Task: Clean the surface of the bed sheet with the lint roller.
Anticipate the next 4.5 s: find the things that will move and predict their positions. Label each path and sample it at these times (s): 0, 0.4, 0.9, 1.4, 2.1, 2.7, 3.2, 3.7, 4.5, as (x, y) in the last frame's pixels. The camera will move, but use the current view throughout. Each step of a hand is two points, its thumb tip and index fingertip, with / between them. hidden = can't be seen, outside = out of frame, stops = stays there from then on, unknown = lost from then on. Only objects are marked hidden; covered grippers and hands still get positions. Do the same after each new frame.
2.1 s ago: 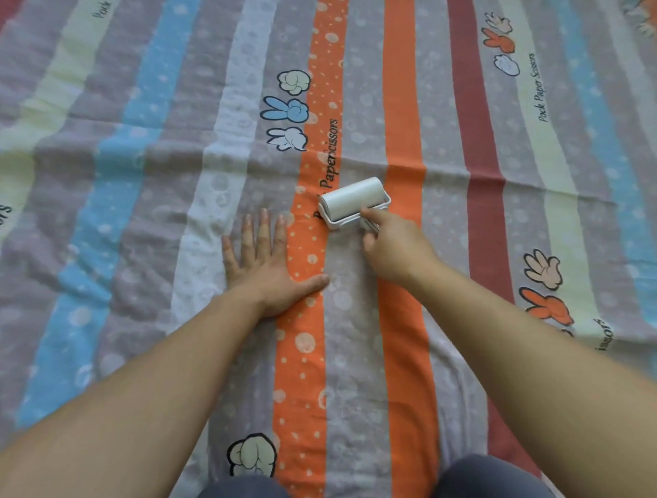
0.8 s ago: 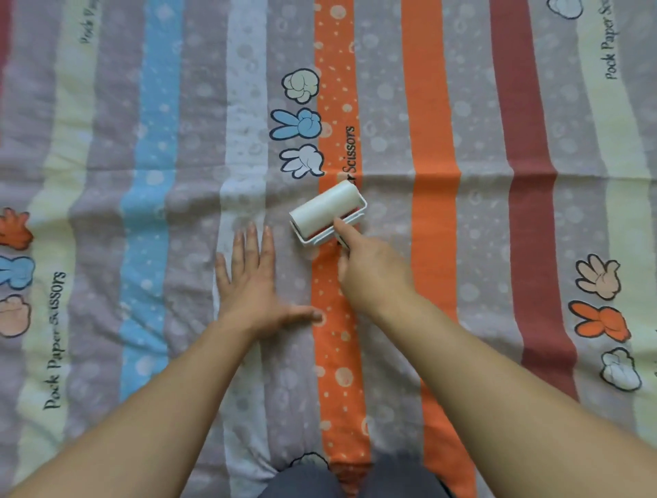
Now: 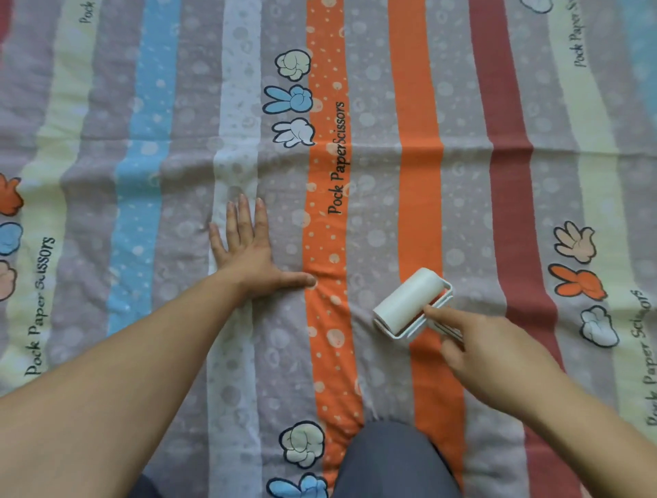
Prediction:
white lint roller: (413, 303) (299, 207) (315, 260) (365, 329) (240, 221) (319, 336) (179, 194) (250, 302) (132, 173)
left hand: (324, 280)/(259, 194) (274, 283)/(215, 215) (265, 284)/(208, 218) (242, 274)/(202, 223) (222, 282)/(167, 224) (198, 282)/(161, 232) (161, 266)/(122, 221) (162, 266)/(122, 221) (137, 283)/(100, 196)
right hand: (443, 333)/(417, 299) (323, 241)/(313, 210) (332, 296)/(324, 266) (396, 364)/(374, 330) (262, 255)/(255, 233) (352, 362)/(329, 332) (202, 227)/(191, 201) (272, 337)/(258, 300) (148, 208)/(144, 179)

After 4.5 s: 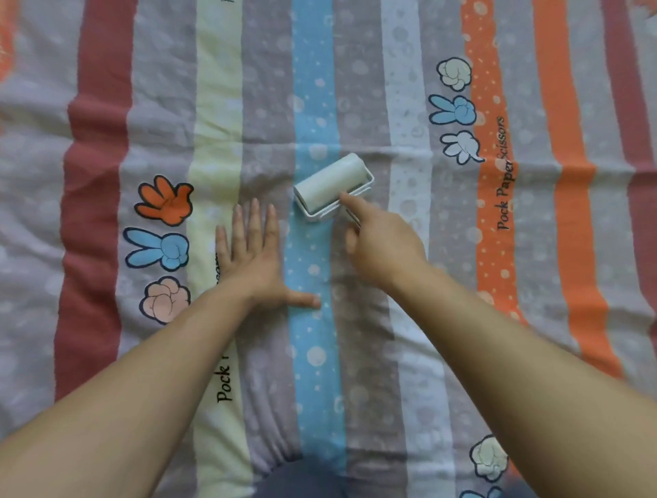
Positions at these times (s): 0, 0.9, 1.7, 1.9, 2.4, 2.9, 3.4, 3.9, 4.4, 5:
white lint roller: (333, 186) (435, 330) (348, 273) (384, 318) (360, 299) (290, 259) (367, 368) (209, 208) (293, 325) (184, 254)
left hand: (328, 301)/(267, 205) (323, 305)/(270, 208) (277, 293)/(221, 228) (276, 292)/(221, 229) (233, 286)/(166, 227) (226, 278)/(173, 228) (204, 286)/(159, 236) (185, 281)/(132, 233) (185, 280)/(131, 235) (136, 303)/(67, 254)
right hand: (353, 225)/(339, 191) (475, 366)/(445, 328) (369, 308)/(353, 272) (411, 353)/(389, 315) (392, 335)/(365, 298) (312, 294)/(299, 260) (400, 398)/(374, 365) (230, 239)/(222, 211) (315, 357)/(301, 321) (211, 285)/(201, 250)

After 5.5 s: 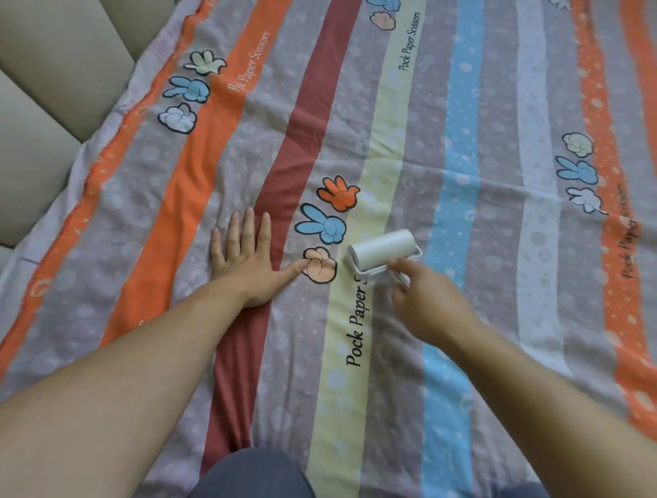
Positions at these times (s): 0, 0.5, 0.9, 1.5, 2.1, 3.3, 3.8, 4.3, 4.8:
white lint roller: (384, 253) (430, 338) (321, 175) (370, 294) (306, 164) (255, 160) (307, 261) (283, 223) (253, 217)
left hand: (310, 259)/(264, 211) (301, 259)/(261, 213) (293, 256)/(241, 211) (289, 255)/(241, 211) (272, 252)/(237, 206) (206, 233)/(168, 192) (210, 234)/(173, 196) (195, 243)/(128, 199) (180, 239)/(131, 200)
right hand: (397, 282)/(385, 261) (458, 359)/(436, 334) (336, 204)/(328, 184) (388, 330)/(374, 295) (315, 188)/(312, 171) (278, 192)/(265, 180) (326, 291)/(311, 269) (311, 243)/(290, 226) (272, 244)/(262, 232)

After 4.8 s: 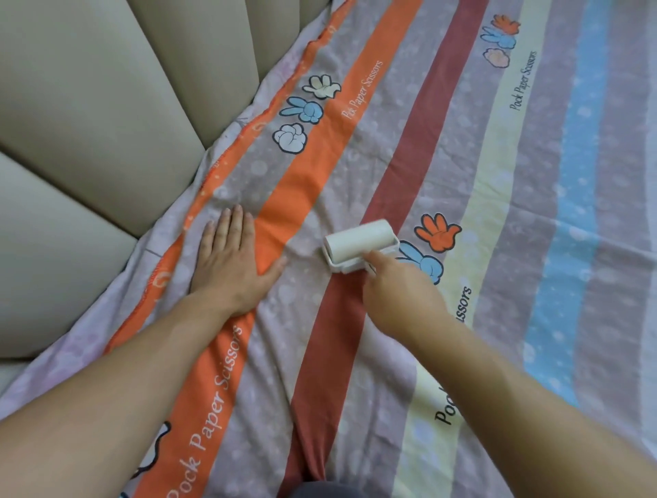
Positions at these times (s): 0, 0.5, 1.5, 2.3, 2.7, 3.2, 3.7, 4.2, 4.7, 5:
white lint roller: (360, 244) (414, 347) (370, 334) (306, 237) (348, 332) (254, 159) (309, 314) (244, 226) (259, 295) (324, 344)
left hand: (284, 254)/(242, 209) (251, 247)/(222, 207) (247, 254)/(227, 211) (232, 253)/(214, 221) (226, 262)/(208, 223) (215, 290)/(197, 250) (215, 290)/(197, 243) (193, 347)/(165, 299) (189, 345)/(167, 296) (192, 346)/(161, 296)
right hand: (378, 276)/(365, 260) (446, 372)/(420, 344) (395, 362)/(373, 332) (315, 271)/(305, 249) (374, 357)/(351, 332) (252, 188)/(256, 176) (329, 359)/(313, 332) (269, 255)/(252, 234) (278, 335)/(259, 311) (351, 364)/(347, 354)

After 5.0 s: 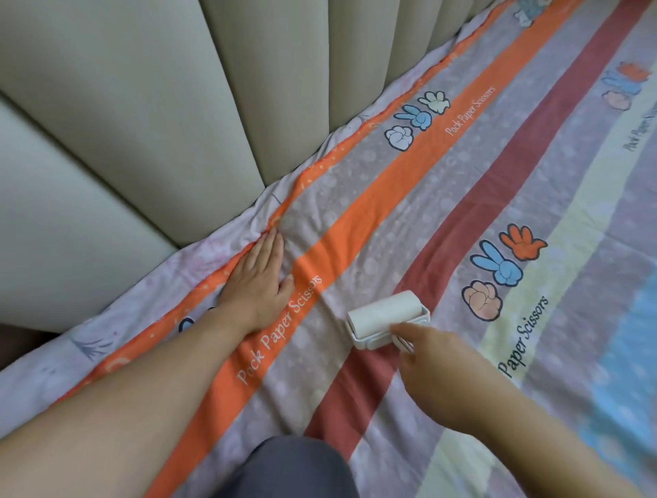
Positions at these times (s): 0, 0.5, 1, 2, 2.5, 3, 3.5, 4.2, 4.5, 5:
white lint roller: (386, 318) (292, 217) (344, 324) (352, 311) (428, 278) (465, 381) (547, 475) (395, 373) (436, 466) (509, 399)
left hand: (292, 272)/(275, 232) (260, 295)/(234, 261) (262, 295)/(232, 256) (299, 294)/(315, 272) (352, 299)/(366, 280) (369, 361)/(361, 320) (353, 346)/(345, 303) (307, 322)/(306, 292) (326, 327)/(307, 289) (394, 362)/(390, 341)
right hand: (408, 340)/(404, 336) (298, 247)/(297, 228) (363, 354)/(348, 330) (372, 346)/(357, 317) (449, 317)/(434, 278) (491, 439)/(460, 392) outside/(537, 478) (406, 420)/(395, 371) outside/(437, 468) (528, 449)/(506, 397)

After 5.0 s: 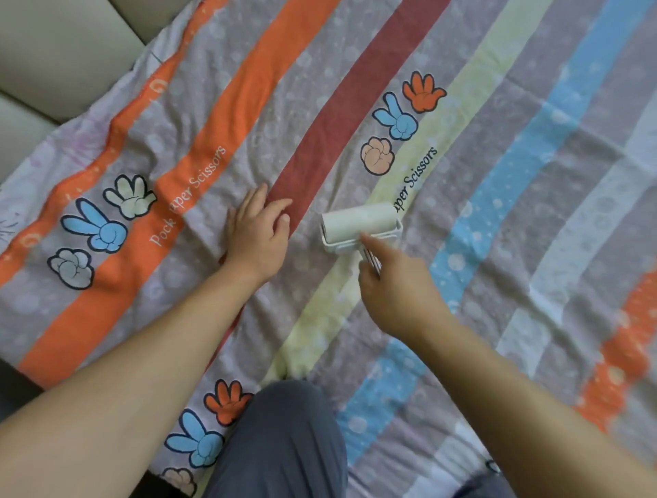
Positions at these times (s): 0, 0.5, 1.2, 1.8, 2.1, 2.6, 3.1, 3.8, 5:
white lint roller: (360, 226) (381, 317) (432, 244) (489, 404) (548, 406) (499, 325) (545, 441) (603, 366) outside
left hand: (285, 214)/(288, 200) (324, 251)/(314, 206) (350, 262)/(356, 227) (408, 321)/(397, 280) (427, 304)/(417, 268) (418, 283)/(416, 245) (471, 306)/(449, 262) (494, 323)/(480, 287) (592, 386)/(573, 354)
right hand: (366, 257)/(362, 226) (388, 358)/(381, 318) (438, 275)/(428, 258) (512, 465)/(490, 408) (574, 448)/(543, 418) (512, 361)/(496, 327) (564, 491)/(542, 437) (609, 404)/(589, 369) outside

